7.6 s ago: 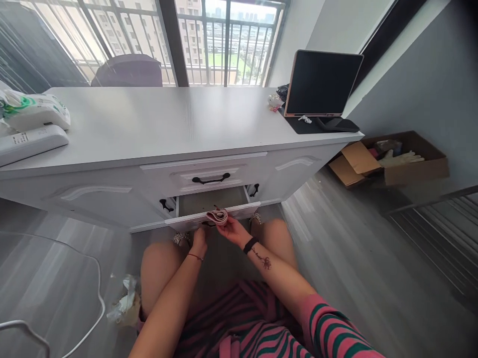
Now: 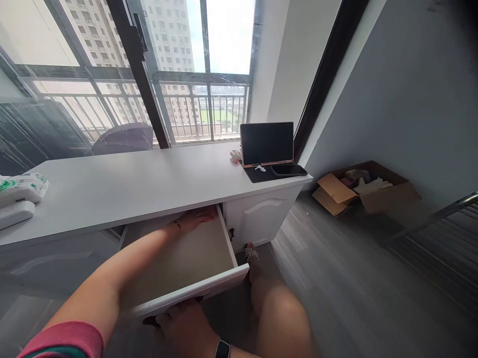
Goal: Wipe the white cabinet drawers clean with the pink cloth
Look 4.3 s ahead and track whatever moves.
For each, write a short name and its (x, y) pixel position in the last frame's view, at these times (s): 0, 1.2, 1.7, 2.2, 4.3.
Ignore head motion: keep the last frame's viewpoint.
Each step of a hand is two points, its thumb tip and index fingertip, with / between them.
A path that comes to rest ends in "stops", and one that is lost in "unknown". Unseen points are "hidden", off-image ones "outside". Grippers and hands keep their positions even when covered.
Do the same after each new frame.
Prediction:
pink cloth: (208, 212) (187, 264) (177, 239) (170, 220) hidden
white drawer with black handle: (179, 297) (167, 303) (170, 301) (172, 301) (162, 314)
left hand: (205, 221)/(214, 219) (175, 275)/(184, 276) unknown
right hand: (152, 330)/(161, 321) (158, 331)/(162, 322) (159, 330)/(161, 321) (158, 332)/(161, 324) (241, 263)/(238, 274)

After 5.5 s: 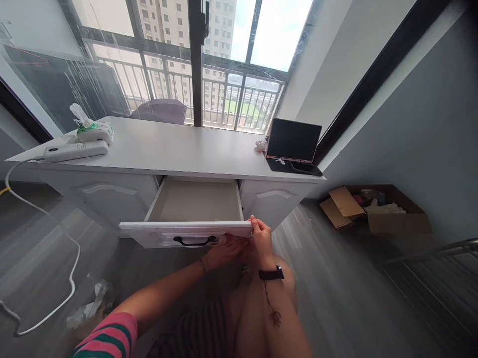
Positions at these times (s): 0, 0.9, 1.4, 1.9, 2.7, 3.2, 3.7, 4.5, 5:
pink cloth: (234, 242) (151, 244) (220, 240) (186, 242) hidden hidden (173, 267) (179, 270) (184, 272)
white drawer with black handle: (190, 234) (190, 234) (188, 234) (189, 232) (190, 218) (198, 189) stops
white drawer with black handle: hidden hidden hidden hidden hidden (199, 209) (199, 209) (198, 223) (197, 233)
left hand: (232, 249)/(246, 246) (133, 249)/(154, 248) (208, 242)/(226, 238) (172, 244)/(191, 241) unknown
right hand: (252, 217)/(247, 226) (251, 217)/(248, 229) (253, 216)/(248, 228) (252, 217)/(247, 227) (237, 211)/(245, 200) (234, 184)/(245, 183) (223, 203)/(226, 205) unknown

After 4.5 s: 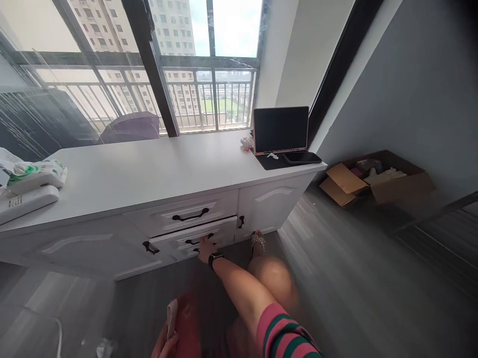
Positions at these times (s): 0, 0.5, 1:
pink cloth: (184, 324) (190, 326) (171, 295)
white drawer with black handle: (196, 254) (198, 264) (201, 290)

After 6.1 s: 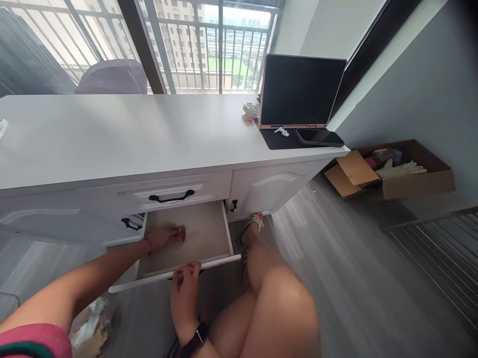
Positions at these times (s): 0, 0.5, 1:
pink cloth: hidden (174, 261) (89, 284)
white drawer with black handle: (179, 274) (183, 276) (175, 285)
right hand: (179, 276)/(172, 276) (180, 280)/(174, 280) (207, 269)/(208, 258)

